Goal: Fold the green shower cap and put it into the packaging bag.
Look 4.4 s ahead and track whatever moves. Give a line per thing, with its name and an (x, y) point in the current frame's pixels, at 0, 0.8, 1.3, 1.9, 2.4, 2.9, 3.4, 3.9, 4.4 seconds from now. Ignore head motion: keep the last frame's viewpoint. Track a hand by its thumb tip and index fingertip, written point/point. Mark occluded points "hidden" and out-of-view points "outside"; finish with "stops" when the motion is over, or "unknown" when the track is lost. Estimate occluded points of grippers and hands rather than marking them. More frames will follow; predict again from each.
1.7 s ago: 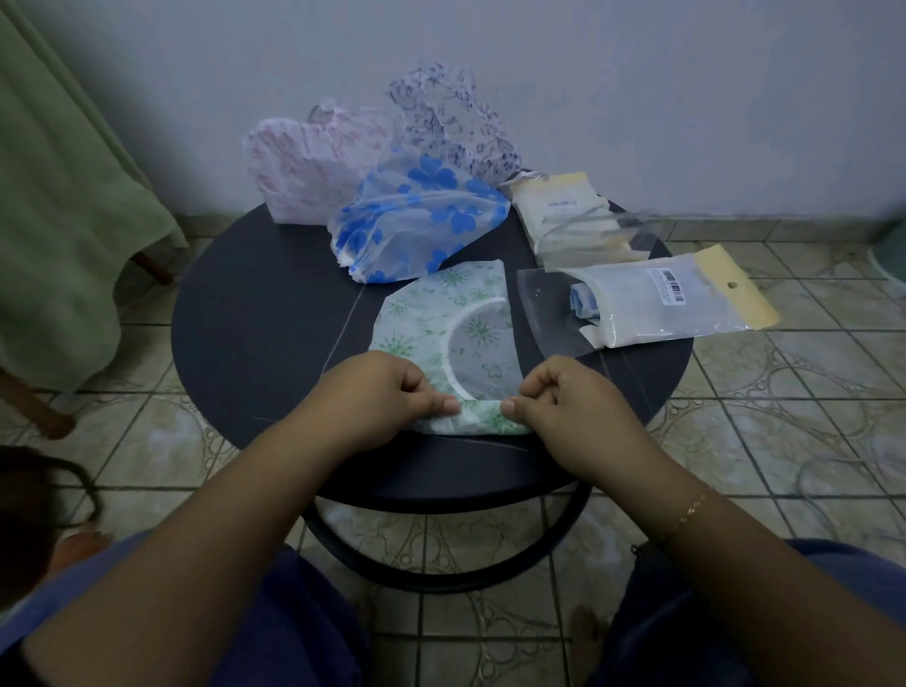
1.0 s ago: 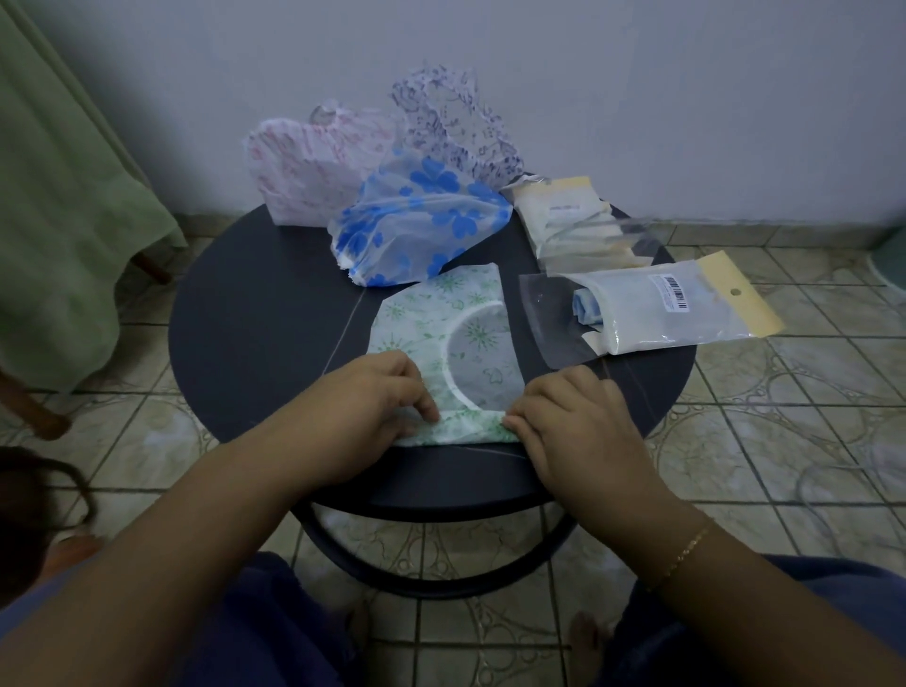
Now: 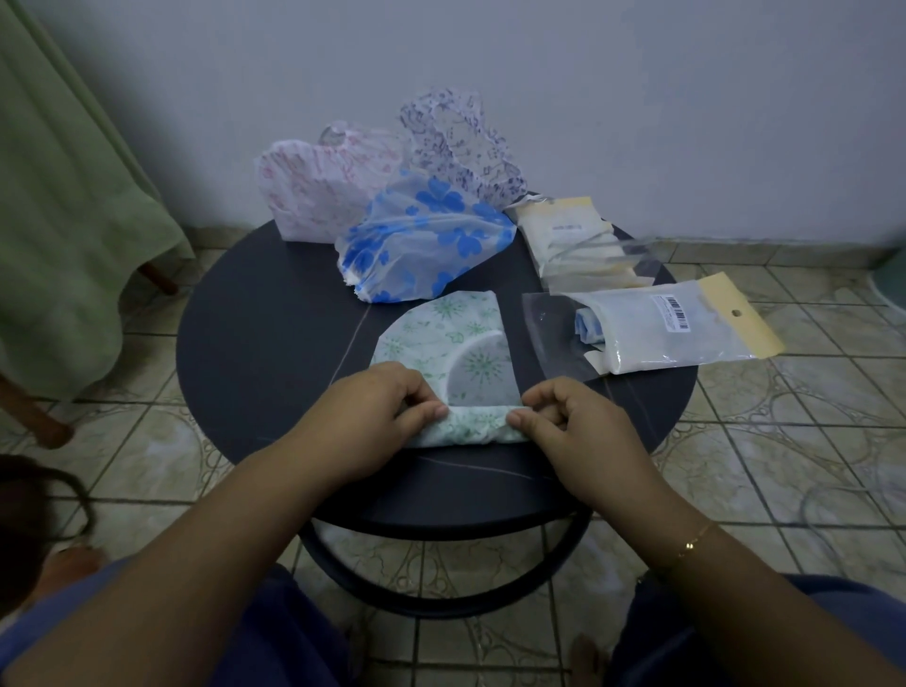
green floral shower cap: (446, 368) (448, 362) (454, 368) (460, 363) (463, 362) (463, 362) (463, 374) stops
left hand: (450, 406)/(443, 414) (474, 449)/(467, 405) (458, 428)/(456, 420) (458, 385)/(441, 389) (428, 369)/(438, 383) (469, 437)/(447, 388) (451, 391)/(418, 395) (459, 383)/(442, 366) (478, 431)/(458, 369)
right hand: (506, 406)/(518, 400) (508, 437)/(492, 416) (489, 430)/(475, 410) (499, 389)/(492, 362) (502, 400)/(485, 373) (482, 434)/(501, 418) (495, 388)/(494, 386) (495, 397)/(495, 393) (481, 414)/(482, 385)

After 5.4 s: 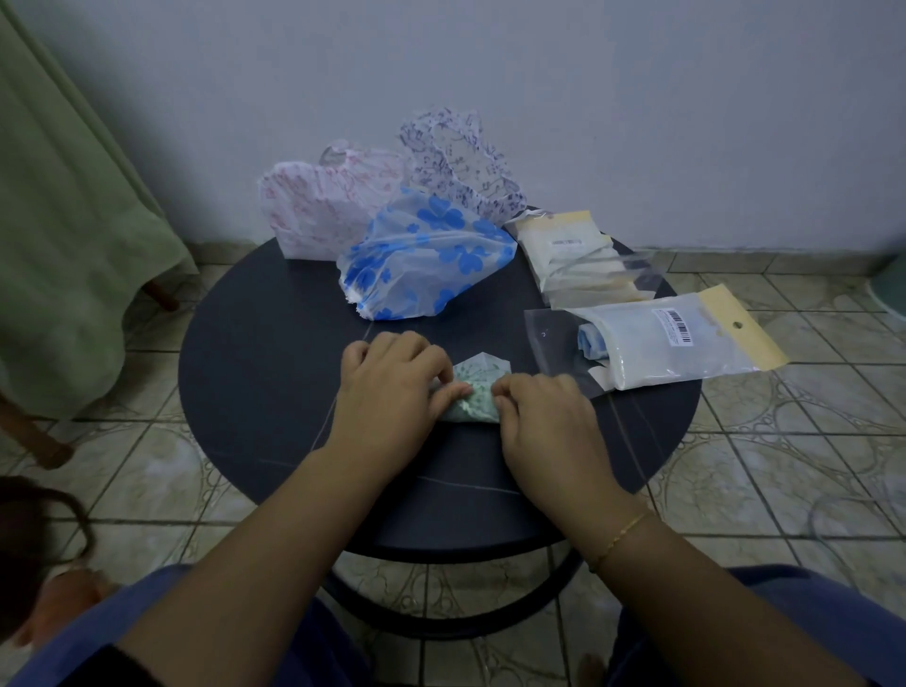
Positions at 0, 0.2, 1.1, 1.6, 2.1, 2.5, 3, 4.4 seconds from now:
green floral shower cap: (474, 390) (468, 388) (442, 380) (443, 391) (421, 388) (442, 388) (510, 278) (668, 234)
small clear packaging bag: (555, 244) (555, 244) (555, 244) (555, 244) (555, 244) (555, 244) (555, 244) (592, 233)
left hand: (472, 383)/(443, 385) (486, 410)/(456, 369) (438, 344)/(436, 343) (433, 353)/(422, 318) (385, 356)/(344, 329) (443, 395)/(441, 412) (506, 335)/(502, 292) (578, 200)/(586, 191)
right hand: (496, 387)/(490, 383) (485, 405)/(491, 377) (447, 374)/(446, 331) (452, 406)/(447, 340) (464, 401)/(448, 350) (453, 396)/(452, 391) (506, 333)/(515, 291) (655, 267)/(677, 229)

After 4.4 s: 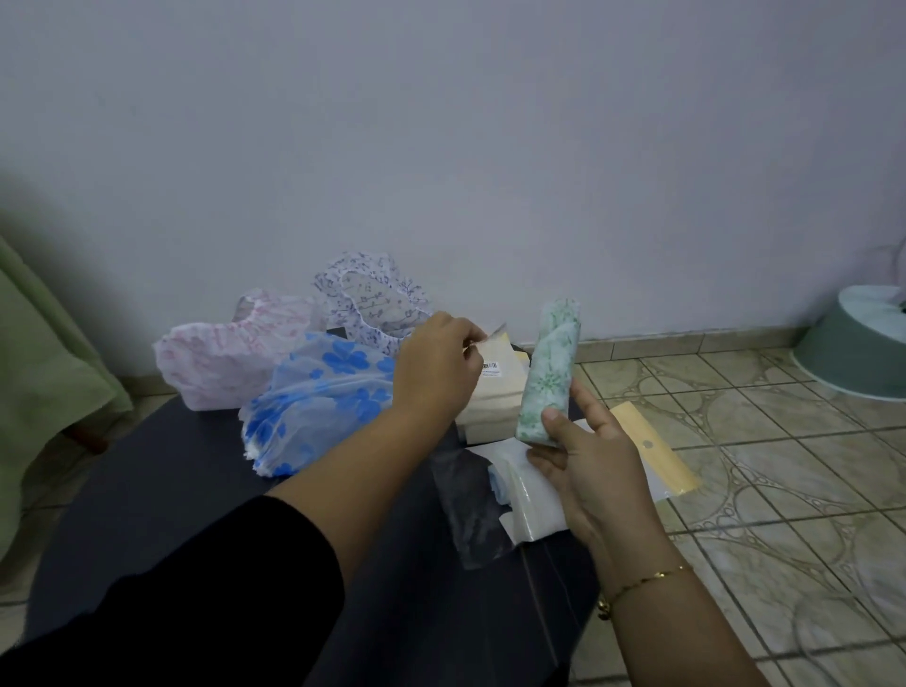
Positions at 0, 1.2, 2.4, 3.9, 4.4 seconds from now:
green floral shower cap: (549, 374) (225, 596) (255, 643) (72, 509) (52, 466)
small clear packaging bag: (490, 368) (102, 614) (101, 585) (81, 512) (62, 469)
left hand: (468, 342)/(476, 331) (208, 671)/(217, 653) (223, 604)/(204, 542) (156, 577)/(147, 529) (137, 497)/(139, 439)
right hand: (541, 409)/(558, 367) (305, 569)/(304, 559) (339, 585)/(333, 589) (156, 536)/(152, 508) (168, 494)/(158, 441)

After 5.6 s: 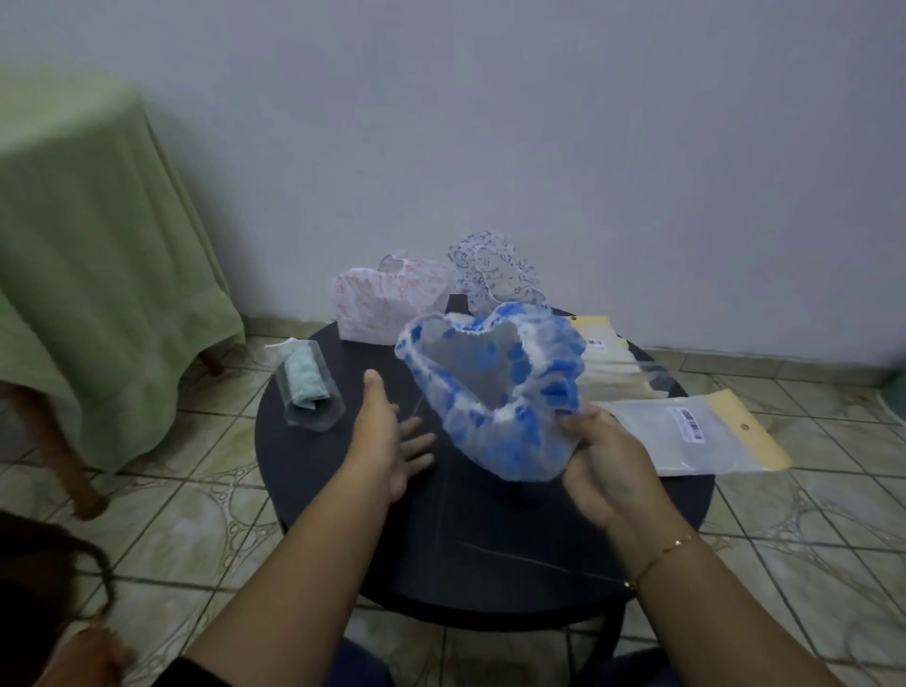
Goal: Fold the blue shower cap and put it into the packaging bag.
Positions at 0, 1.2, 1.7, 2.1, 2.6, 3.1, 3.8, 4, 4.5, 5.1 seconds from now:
blue floral shower cap: (495, 390) (511, 403) (484, 431) (474, 469) (465, 481) (462, 493) (465, 498) (472, 500) (492, 502) (491, 545)
left hand: (380, 371)/(405, 400) (484, 385)/(469, 370) (387, 402)/(388, 408) (364, 455)/(362, 400) (432, 396)/(381, 454) (441, 388)/(403, 382) (389, 379)/(393, 402) (401, 381)/(391, 416) (385, 433)/(396, 398) (421, 405)/(399, 431)
right hand: (550, 419)/(539, 397) (543, 396)/(527, 399) (586, 414)/(579, 443) (586, 441)/(593, 481) (535, 434)/(562, 422) (532, 431)/(547, 398) (530, 446)/(520, 463) (547, 434)/(549, 461) (591, 436)/(582, 444) (566, 431)/(565, 445)

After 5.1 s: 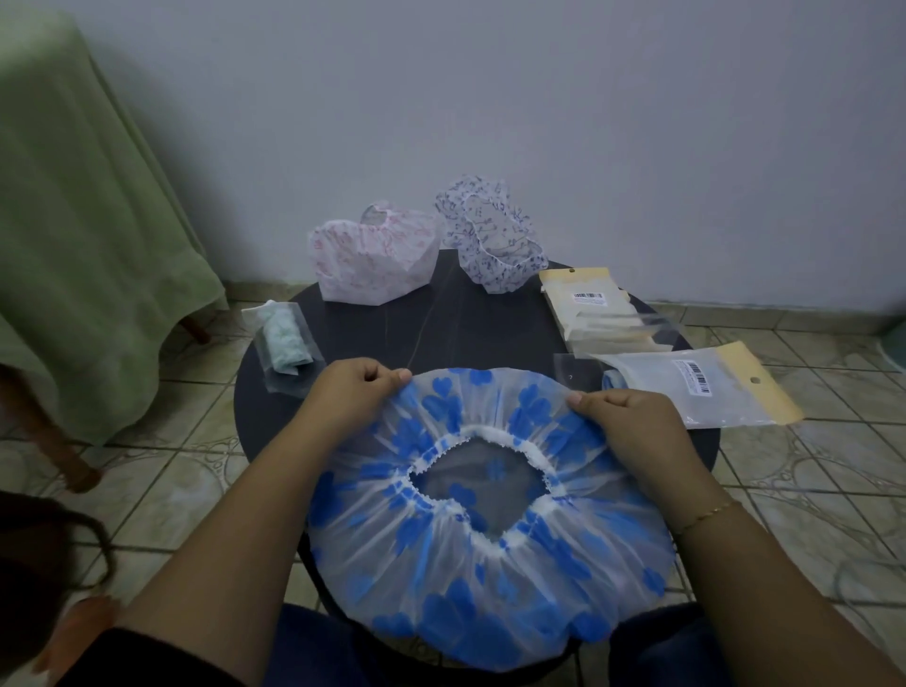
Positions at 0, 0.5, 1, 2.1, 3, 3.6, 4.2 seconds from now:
blue floral shower cap: (487, 510) (456, 437) (457, 455) (457, 524) (454, 516) (441, 524) (447, 516)
left hand: (410, 367)/(387, 395) (342, 373)/(337, 363) (457, 514)/(442, 396) (499, 424)/(500, 381) (416, 421)/(361, 421) (449, 406)/(448, 372) (417, 419)/(409, 399)
right hand: (566, 390)/(565, 405) (573, 382)/(570, 399) (556, 440)/(566, 393) (506, 441)/(519, 421) (530, 434)/(519, 414) (498, 454)/(515, 402) (496, 448)/(515, 399)

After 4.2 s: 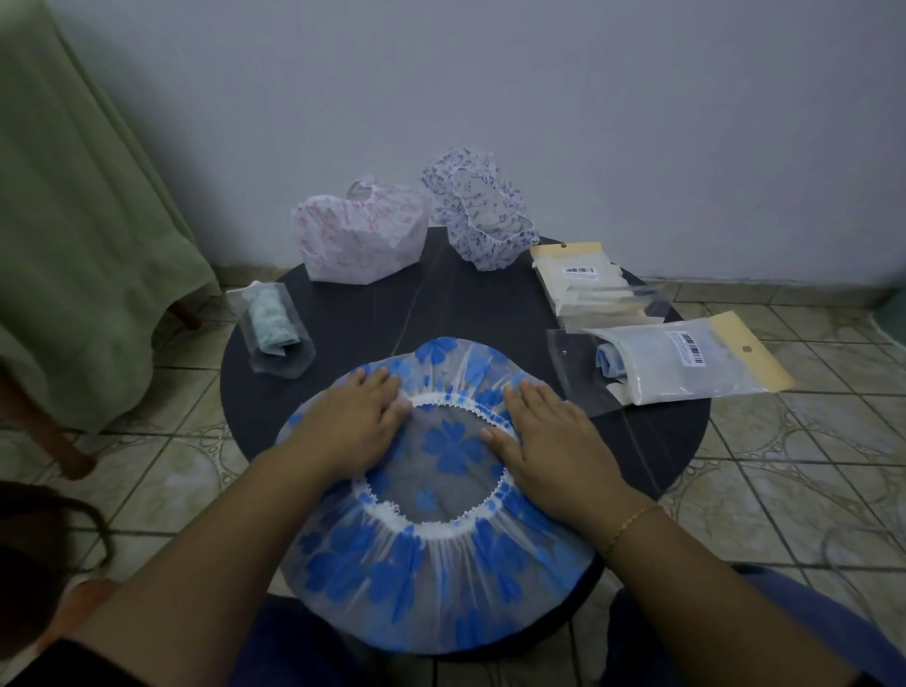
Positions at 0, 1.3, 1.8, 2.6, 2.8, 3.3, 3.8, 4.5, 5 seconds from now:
blue floral shower cap: (437, 492) (419, 464) (408, 444) (430, 441) (425, 441) (424, 444) (416, 397) (421, 420) (427, 424)
left hand: (405, 396)/(398, 377) (444, 406)/(410, 355) (404, 370)/(379, 343) (409, 424)/(386, 361) (379, 547)/(375, 404) (291, 525)/(334, 411) (295, 417)/(285, 444) (307, 412)/(279, 416) (441, 413)/(447, 375)
right hand: (485, 423)/(504, 375) (465, 441)/(499, 374) (499, 399)/(510, 358) (489, 433)/(523, 371) (476, 458)/(505, 386) (580, 446)/(526, 415) (533, 492)/(519, 422) (537, 408)/(569, 378) (454, 412)/(454, 367)

